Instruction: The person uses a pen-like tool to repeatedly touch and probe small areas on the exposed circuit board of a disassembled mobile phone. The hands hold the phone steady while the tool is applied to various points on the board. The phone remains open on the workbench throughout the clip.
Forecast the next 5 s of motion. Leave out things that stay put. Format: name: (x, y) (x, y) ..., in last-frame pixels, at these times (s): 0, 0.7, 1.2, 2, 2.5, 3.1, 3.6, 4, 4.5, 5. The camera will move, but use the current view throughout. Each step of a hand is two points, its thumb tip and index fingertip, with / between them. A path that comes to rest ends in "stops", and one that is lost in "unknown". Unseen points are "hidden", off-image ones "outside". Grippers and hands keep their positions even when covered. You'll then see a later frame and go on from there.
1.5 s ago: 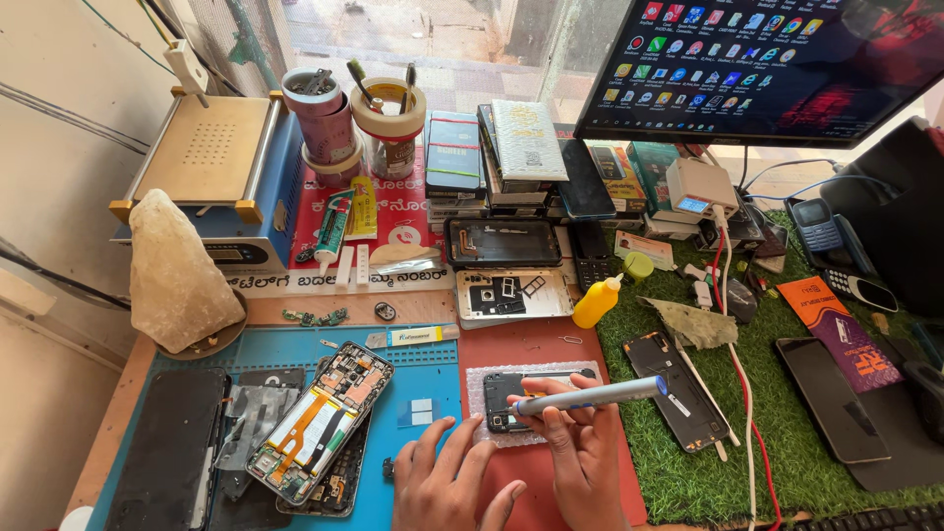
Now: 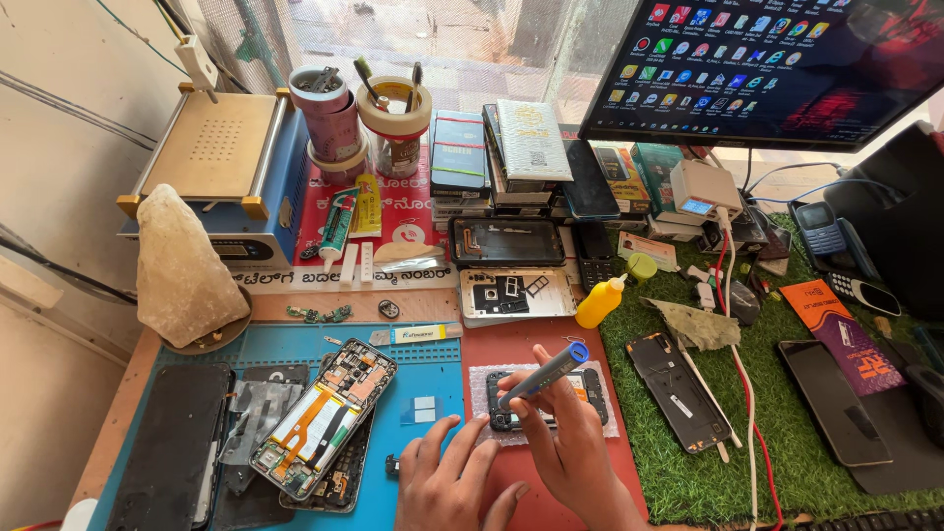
grey pen-shaped electric screwdriver with blue cap: (544, 376) (553, 368) (606, 368) (826, 391) (663, 397) (593, 394) (612, 393) (594, 397) (587, 401) (588, 401)
right hand: (518, 404)/(532, 353) (525, 401)/(544, 347) (570, 391)/(594, 344) (774, 387)/(824, 358) (625, 411)/(647, 385) (557, 412)/(582, 383) (573, 410)/(596, 381) (557, 414)/(584, 382) (551, 419)/(577, 389) (551, 419)/(575, 389)

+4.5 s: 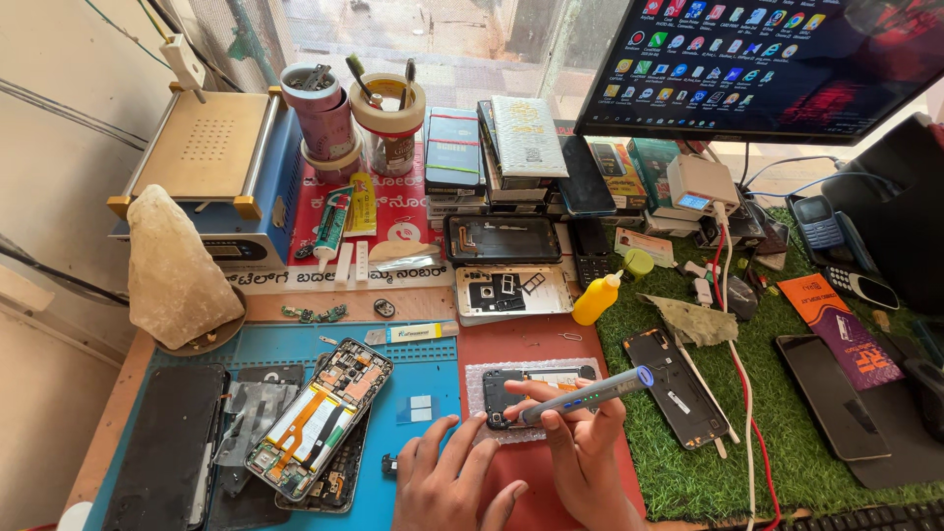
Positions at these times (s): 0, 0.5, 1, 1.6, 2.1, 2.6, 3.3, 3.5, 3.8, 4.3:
grey pen-shaped electric screwdriver with blue cap: (584, 397) (585, 397) (551, 398) (554, 396) (564, 397) (570, 391) (782, 374) (813, 380) (818, 379) (821, 382)
right hand: (548, 415)/(573, 386) (547, 416)/(572, 386) (531, 421)/(538, 381) (534, 418)/(546, 369) (540, 420)/(561, 374) (544, 416)/(564, 367) (727, 381)/(777, 351) (761, 380)/(815, 355) (768, 381)/(825, 358) (773, 384)/(826, 358)

